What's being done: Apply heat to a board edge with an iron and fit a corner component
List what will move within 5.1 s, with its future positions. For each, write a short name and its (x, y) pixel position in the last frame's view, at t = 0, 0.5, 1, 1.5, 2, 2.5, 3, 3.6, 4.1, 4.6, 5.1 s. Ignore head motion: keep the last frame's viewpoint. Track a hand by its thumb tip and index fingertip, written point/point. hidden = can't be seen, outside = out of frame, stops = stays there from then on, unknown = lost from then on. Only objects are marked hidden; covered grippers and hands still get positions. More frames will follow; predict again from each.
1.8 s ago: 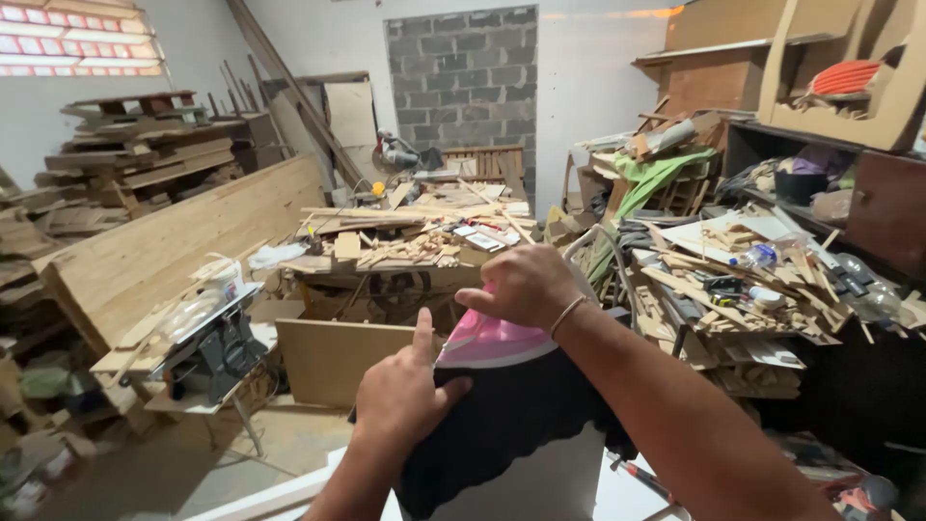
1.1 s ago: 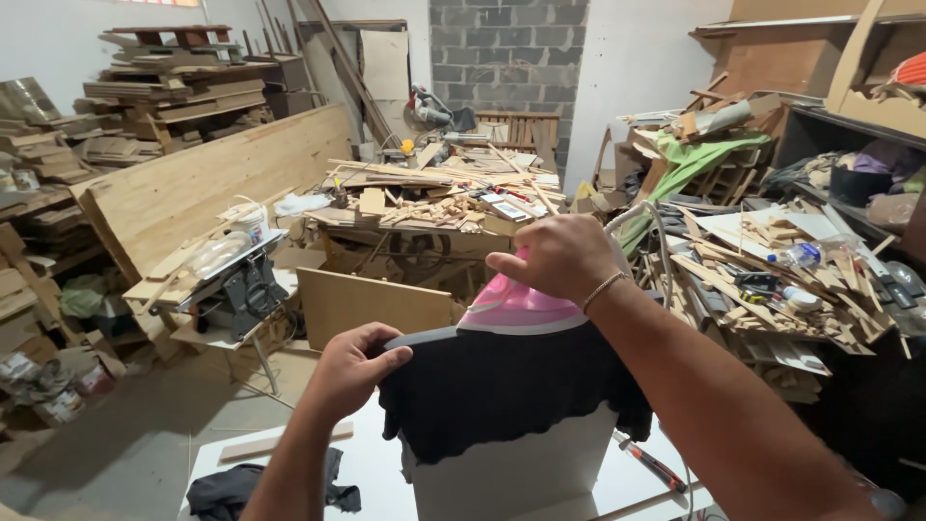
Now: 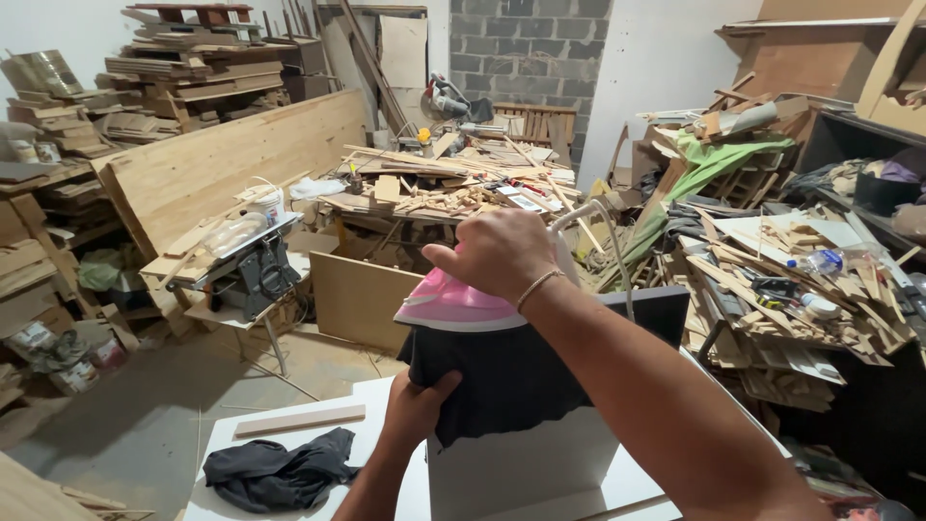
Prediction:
right hand: (426, 247)/(480, 266) (405, 254)/(457, 260) stops

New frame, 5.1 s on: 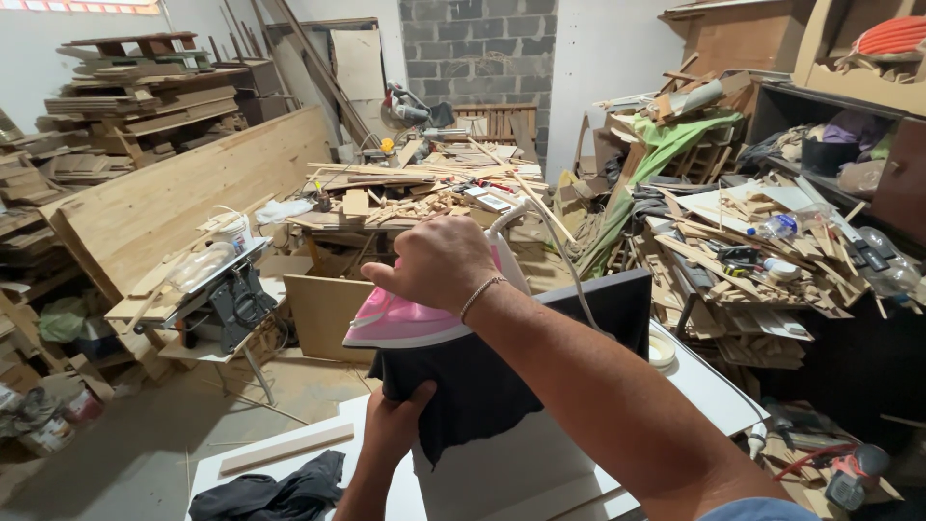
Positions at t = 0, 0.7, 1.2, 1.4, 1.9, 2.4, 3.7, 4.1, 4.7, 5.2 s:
pink and white clothes iron: (417, 313) (417, 312) (417, 311) (417, 312) (417, 312) (417, 312) (419, 316) (420, 317) (421, 320) (501, 296)
black cloth with ragged edge: (482, 384) (482, 383) (482, 382) (482, 382) (482, 383) (482, 383) (484, 386) (484, 388) (486, 388) (501, 374)
right hand: (366, 269)/(413, 265) (367, 268)/(413, 264) (366, 268)/(413, 265) (366, 269)/(414, 265) (365, 270)/(414, 265) (365, 270)/(415, 266) (367, 272)/(415, 267) (367, 273)/(414, 270) (369, 278)/(419, 274) (457, 255)/(506, 265)

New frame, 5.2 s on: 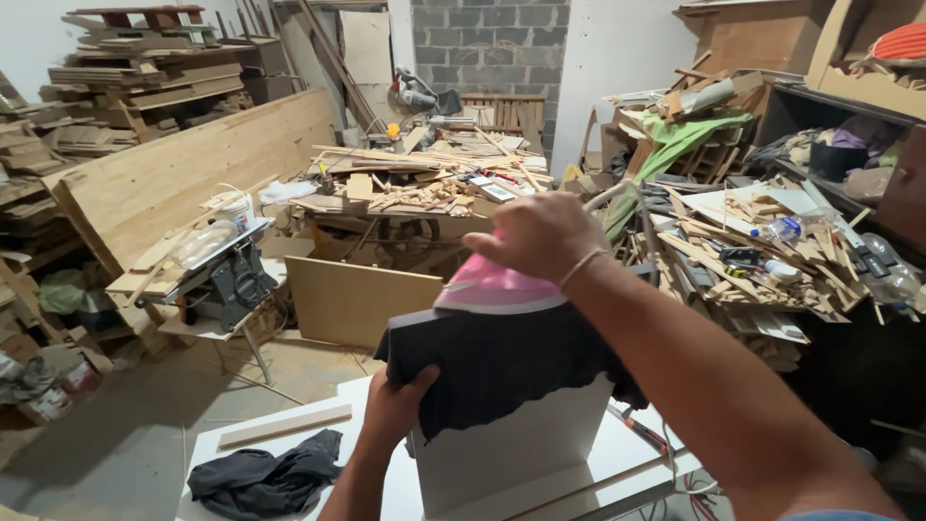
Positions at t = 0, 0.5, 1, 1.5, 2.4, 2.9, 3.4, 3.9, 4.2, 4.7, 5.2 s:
pink and white clothes iron: (508, 281) (475, 287) (426, 300) stops
black cloth with ragged edge: (502, 359) (496, 363) (487, 369) stops
right hand: (466, 238)/(514, 250) (430, 241)/(481, 252) (377, 258)/(429, 257) stops

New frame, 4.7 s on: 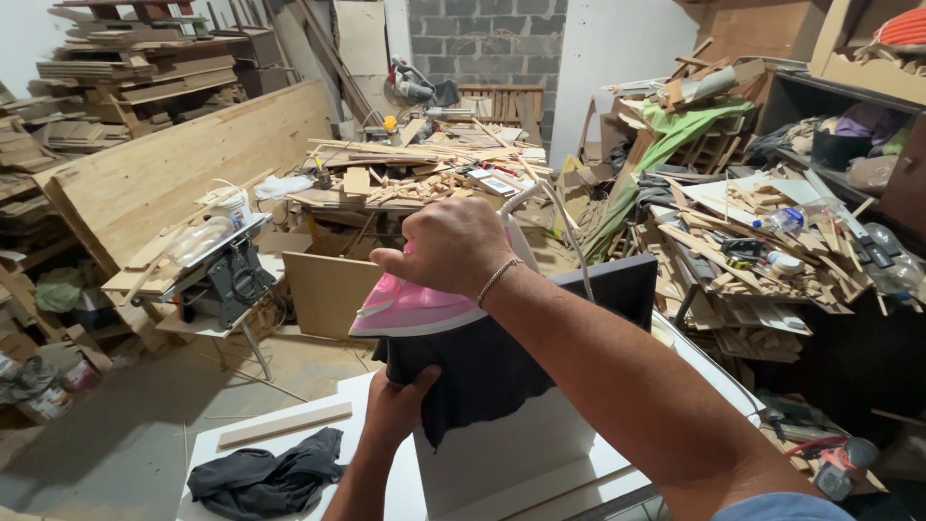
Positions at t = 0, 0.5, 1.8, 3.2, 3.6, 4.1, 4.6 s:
pink and white clothes iron: (424, 301) (424, 302) (424, 301) (490, 283) (538, 265) (528, 275) (547, 270)
black cloth with ragged edge: (488, 370) (488, 371) (487, 371) (504, 362) (512, 352) stops
left hand: (432, 372)/(424, 381) (432, 372)/(424, 381) (432, 372)/(421, 384) (434, 371)/(414, 386) (437, 372)/(425, 381) (436, 376)/(415, 395) (420, 367)/(391, 323)
right hand: (374, 256)/(425, 251) (375, 257)/(426, 252) (374, 258)/(426, 252) (444, 239)/(493, 247) (495, 225)/(536, 230) (487, 231)/(531, 242) (507, 230)/(547, 231)

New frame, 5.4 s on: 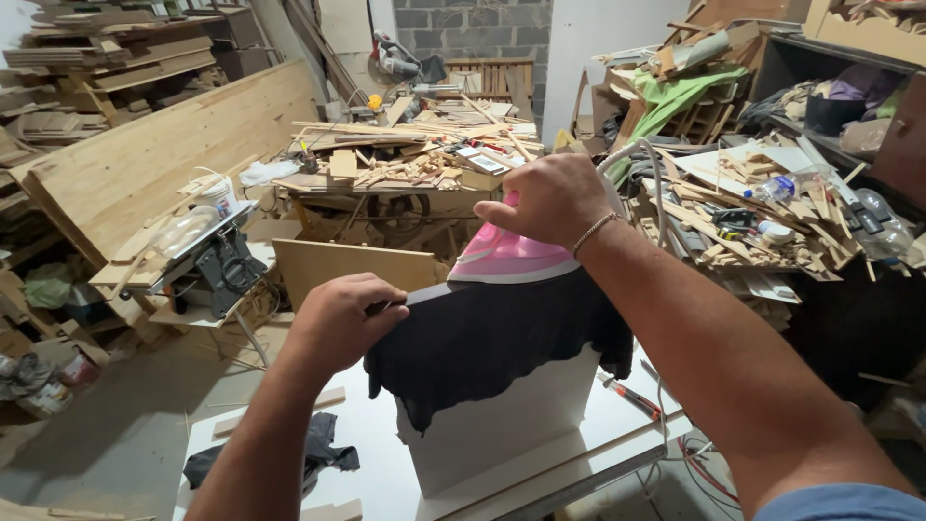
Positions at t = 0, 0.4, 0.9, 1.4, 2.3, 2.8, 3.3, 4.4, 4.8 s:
pink and white clothes iron: (519, 249) (520, 248) (518, 245) (516, 246) (515, 251) (434, 277) (529, 245) (595, 225) (590, 223)
left hand: (402, 311)/(405, 299) (387, 314)/(387, 308) (463, 327)/(425, 245) (464, 323)/(424, 248) (418, 347)/(402, 349) (410, 335)/(391, 356) (408, 334)/(387, 354) stops
right hand: (479, 207)/(522, 210) (480, 206)/(520, 209) (481, 204)/(521, 207) (483, 204)/(521, 205) (479, 214)/(516, 210) (376, 242)/(427, 232) (489, 209)/(530, 217) (561, 188)/(580, 180) (557, 181)/(582, 178)

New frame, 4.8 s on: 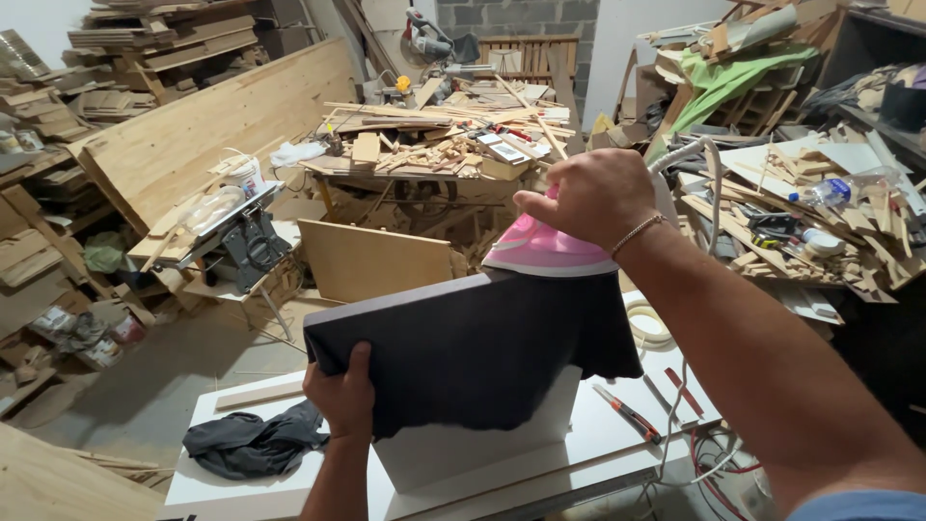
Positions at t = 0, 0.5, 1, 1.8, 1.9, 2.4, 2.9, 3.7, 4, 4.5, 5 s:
right hand: (515, 195)/(552, 191) (516, 201)/(560, 207) (518, 201)/(562, 205) (515, 199)/(561, 204) (516, 200)/(561, 204) (515, 198)/(552, 197) (515, 198)/(556, 198) (517, 198)/(564, 204) stops

